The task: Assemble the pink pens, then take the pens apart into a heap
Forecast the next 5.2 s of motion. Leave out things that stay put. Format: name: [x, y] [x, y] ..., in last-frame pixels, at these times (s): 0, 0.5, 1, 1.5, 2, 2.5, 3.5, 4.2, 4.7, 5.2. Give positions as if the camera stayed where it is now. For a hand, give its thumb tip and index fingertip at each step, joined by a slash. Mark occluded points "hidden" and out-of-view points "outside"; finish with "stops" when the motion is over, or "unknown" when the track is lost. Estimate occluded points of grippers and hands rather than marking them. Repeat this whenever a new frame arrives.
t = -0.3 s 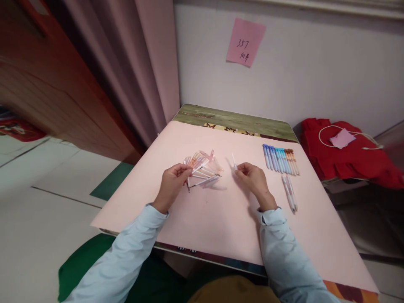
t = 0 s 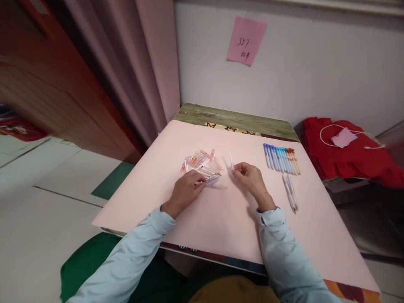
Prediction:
translucent pen grip section: [233, 172] [228, 173] [231, 171] [211, 183] [208, 187] [207, 187] [218, 176] [215, 174] [231, 158] [231, 159]
white pen refill: [231, 162] [226, 162] [229, 161] [207, 174] [203, 178] [202, 179] [207, 172] [207, 170] hidden hidden
pale pink pen barrel: hidden hidden [209, 180] [187, 161] [188, 162] [189, 164] [186, 165] [191, 164] [215, 148] [213, 151]
left hand: [205, 184]/[206, 183] [209, 184]/[208, 183] [209, 187]/[208, 183] [193, 163]/[193, 164] [195, 165]/[194, 166] [192, 165]/[195, 167] [196, 167]/[196, 165] [203, 167]/[200, 164] [223, 149]/[221, 150] [219, 152]/[218, 153]
right hand: [235, 172]/[234, 172] [230, 174]/[229, 173] [233, 172]/[233, 173] [213, 187]/[212, 186] [212, 192]/[210, 192] [211, 192]/[210, 192] [211, 178]/[214, 172] [215, 174]/[214, 175] [235, 158]/[230, 162] [233, 158]/[233, 160]

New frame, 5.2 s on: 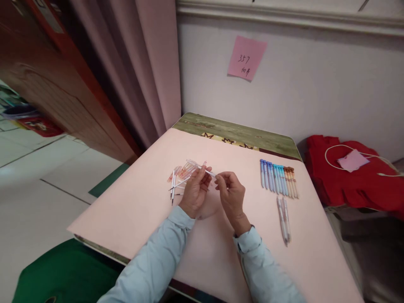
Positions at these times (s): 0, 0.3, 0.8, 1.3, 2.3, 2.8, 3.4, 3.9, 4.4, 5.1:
translucent pen grip section: [217, 177] [216, 179] [216, 178] [214, 179] [217, 181] [211, 179] [224, 190] [278, 224] hidden hidden
pale pink pen barrel: [199, 167] [200, 170] [200, 171] [198, 168] [200, 168] [199, 166] [214, 170] [276, 208] stops
left hand: [205, 168]/[205, 169] [201, 169]/[201, 166] [204, 171]/[204, 170] [205, 171]/[205, 171] [206, 172]/[209, 171] [206, 172]/[209, 172] [220, 179]/[221, 179] [198, 179]/[199, 182] [161, 176]/[161, 176] [159, 178]/[160, 180]
right hand: [218, 177]/[219, 178] [214, 181]/[215, 177] [215, 180]/[213, 177] [216, 177]/[215, 184] [222, 173]/[216, 193] [213, 177]/[212, 190] [222, 194]/[225, 196] [277, 228]/[282, 238] [246, 213]/[251, 220] [210, 160]/[206, 160]

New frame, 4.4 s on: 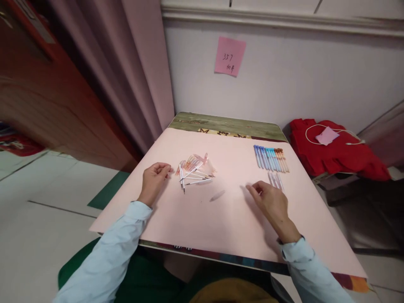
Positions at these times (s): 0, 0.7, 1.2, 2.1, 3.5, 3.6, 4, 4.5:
translucent pen grip section: [217, 196] [217, 196] [217, 196] [217, 196] [220, 174] [219, 173] [221, 175] [216, 173]
white pen refill: hidden hidden [189, 173] [225, 168] [235, 161] [236, 160] [236, 161] [213, 164]
left hand: [171, 167]/[170, 168] [169, 170]/[169, 172] [183, 181]/[182, 180] [207, 181]/[206, 178] [220, 174]/[218, 173] [221, 177]/[220, 174] [221, 177]/[221, 174] [218, 173]/[216, 173]
right hand: [249, 187]/[253, 192] [210, 151]/[206, 152] [224, 165]/[223, 166] [226, 167]/[225, 172] [236, 161]/[235, 164] [236, 161]/[236, 164] [235, 162]/[235, 165] [225, 168]/[222, 165]

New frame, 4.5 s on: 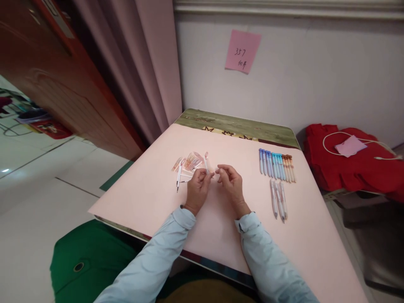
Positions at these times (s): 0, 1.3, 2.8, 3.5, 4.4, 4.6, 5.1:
translucent pen grip section: [209, 175] [221, 172] [205, 178] stops
white pen refill: [208, 165] [221, 160] [198, 173] hidden hidden hidden hidden
pale pink pen barrel: hidden [187, 154] [183, 166] [187, 166] stops
left hand: [211, 175]/[210, 174] [187, 161]/[188, 157] [194, 169]/[194, 171] stops
right hand: [220, 171]/[218, 167] [220, 171]/[222, 169] [208, 181]/[210, 174] [209, 177]/[209, 186] [205, 180]/[208, 179] [212, 176]/[208, 187] [209, 177]/[207, 185]

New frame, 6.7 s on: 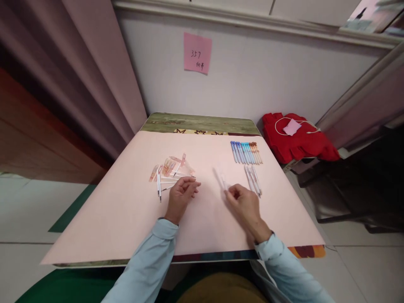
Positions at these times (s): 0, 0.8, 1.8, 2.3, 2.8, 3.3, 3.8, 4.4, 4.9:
translucent pen grip section: [225, 187] hidden [249, 190] stops
pale pink pen barrel: [218, 176] [244, 173] stops
translucent pen grip section: hidden hidden hidden [190, 178] [194, 170] [189, 177] [185, 178] [184, 176] [193, 170]
white pen refill: hidden hidden [171, 189] [172, 187] [164, 175] [159, 176] [156, 175] [174, 161] [192, 165]
left hand: [197, 184]/[195, 181] [147, 175]/[147, 177] [150, 181]/[150, 182] [170, 189]/[170, 189] [161, 176]/[161, 177] [166, 176]/[166, 175] [165, 175]/[165, 174] [180, 167]/[179, 170] [159, 168]/[160, 168]
right hand: [227, 191]/[229, 195] [240, 183]/[244, 187] [185, 185]/[184, 184] [188, 180]/[188, 177] [193, 171]/[192, 174] [188, 177]/[191, 176] [185, 179]/[188, 178] [184, 179]/[184, 177] [193, 171]/[193, 170]

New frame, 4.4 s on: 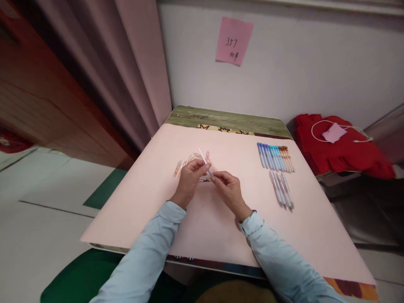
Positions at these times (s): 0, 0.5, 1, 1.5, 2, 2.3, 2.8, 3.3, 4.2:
translucent pen grip section: [211, 175] [221, 170] [223, 170] [224, 170] [223, 170] [218, 170] [216, 173] [230, 171] hidden
white pen refill: [204, 158] [220, 164] [226, 164] [227, 164] [227, 160] [213, 162] [208, 165] [224, 166] hidden
pale pink pen barrel: [177, 168] hidden hidden hidden [174, 171] [168, 150] [194, 153] [181, 151] [190, 153]
left hand: [211, 166]/[207, 169] [188, 164]/[188, 164] [171, 164]/[170, 163] [167, 166]/[167, 164] [176, 173]/[176, 173] [169, 153]/[170, 152] [197, 153]/[198, 155] [183, 151]/[185, 153] [194, 155]/[194, 155]
right hand: [212, 178]/[211, 176] [222, 171]/[220, 170] [225, 169]/[225, 169] [226, 169]/[226, 169] [225, 170]/[225, 170] [221, 173]/[219, 172] [216, 174]/[213, 172] [231, 171]/[230, 169] [216, 148]/[214, 150]

